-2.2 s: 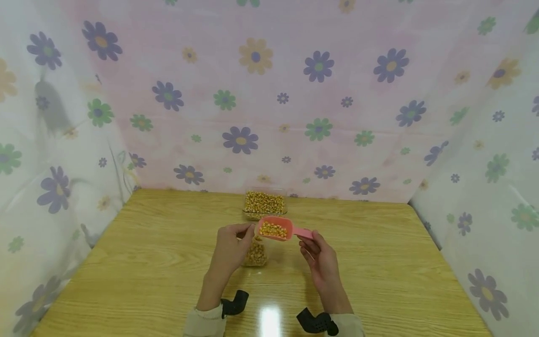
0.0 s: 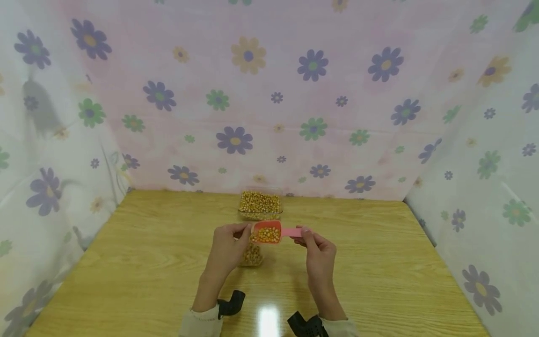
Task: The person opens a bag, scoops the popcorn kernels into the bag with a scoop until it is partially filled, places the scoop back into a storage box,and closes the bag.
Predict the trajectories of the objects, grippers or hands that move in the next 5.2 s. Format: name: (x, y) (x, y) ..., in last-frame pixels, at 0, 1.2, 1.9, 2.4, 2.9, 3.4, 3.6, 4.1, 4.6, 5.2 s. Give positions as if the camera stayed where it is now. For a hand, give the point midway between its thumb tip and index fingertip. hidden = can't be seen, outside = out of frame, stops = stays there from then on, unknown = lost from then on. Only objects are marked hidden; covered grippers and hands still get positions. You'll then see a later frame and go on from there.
pink plastic scoop: (274, 232) (276, 235) (273, 240) (284, 230) (286, 195) (275, 203) (268, 204) (269, 207) (270, 206) (271, 202)
right hand: (294, 228) (289, 231) (282, 236) (301, 224) (294, 192) (281, 195) (275, 195) (280, 201) (282, 205) (290, 206)

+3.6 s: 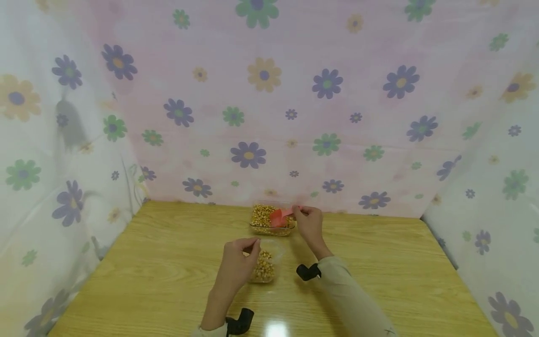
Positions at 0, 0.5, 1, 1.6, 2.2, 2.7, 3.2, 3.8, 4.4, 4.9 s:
pink plastic scoop: (280, 217) (281, 220) (282, 219) (283, 216) (285, 222) (287, 237) (290, 240) (285, 243) (282, 246) (283, 247)
right hand: (287, 208) (292, 214) (294, 219) (302, 220) (307, 228) (309, 240) (313, 240) (306, 240) (303, 238) (299, 242)

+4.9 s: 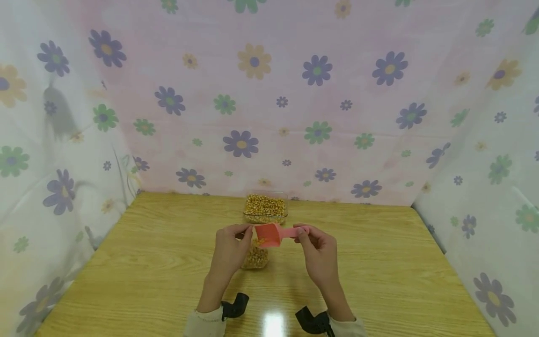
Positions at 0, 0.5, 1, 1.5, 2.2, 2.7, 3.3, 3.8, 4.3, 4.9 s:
pink plastic scoop: (275, 234) (279, 234) (294, 216) (286, 203) (273, 209) (274, 207) (278, 214) (280, 220) (280, 234) (278, 236)
right hand: (290, 228) (295, 227) (309, 212) (290, 200) (287, 208) (290, 211) (299, 219) (301, 225) (301, 232) (298, 232)

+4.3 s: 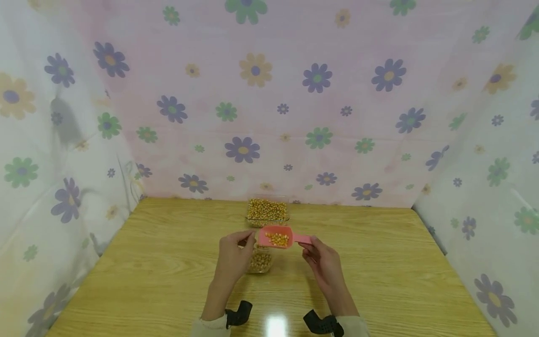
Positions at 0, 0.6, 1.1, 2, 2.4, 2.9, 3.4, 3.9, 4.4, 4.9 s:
pink plastic scoop: (282, 238) (280, 240) (273, 237) (285, 225) (286, 213) (284, 210) (274, 213) (273, 210) (276, 212) (276, 221)
right hand: (303, 236) (300, 236) (288, 230) (295, 218) (297, 205) (286, 205) (284, 208) (287, 210) (292, 214) (298, 223)

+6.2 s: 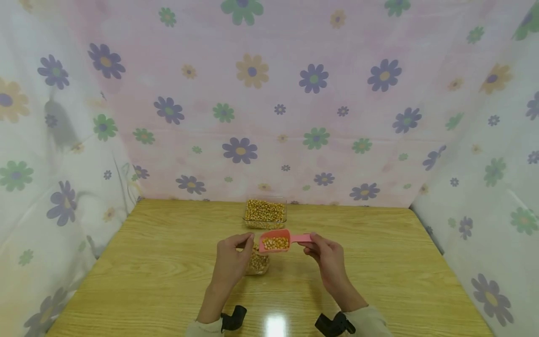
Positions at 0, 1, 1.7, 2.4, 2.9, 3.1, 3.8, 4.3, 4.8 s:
pink plastic scoop: (280, 240) (277, 239) (278, 238) (289, 207) (278, 209) (277, 211) stops
clear plastic bag of popcorn kernels: (258, 257) (259, 258) (259, 258) (259, 256) (258, 256) (258, 256) (260, 257) (258, 259) (266, 250)
left hand: (250, 236) (251, 236) (251, 236) (249, 237) (248, 238) (249, 238) (251, 243) (247, 249) (249, 237)
right hand: (302, 235) (296, 227) (291, 226) (302, 198) (292, 202) (289, 205) (293, 215) (266, 254) (278, 236)

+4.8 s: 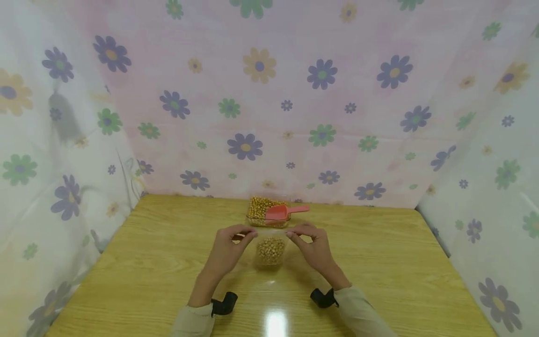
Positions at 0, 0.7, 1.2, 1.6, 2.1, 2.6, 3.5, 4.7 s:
left hand: (253, 234) (256, 230) (261, 230) (261, 232) (265, 235) (266, 237) (269, 237) (260, 237)

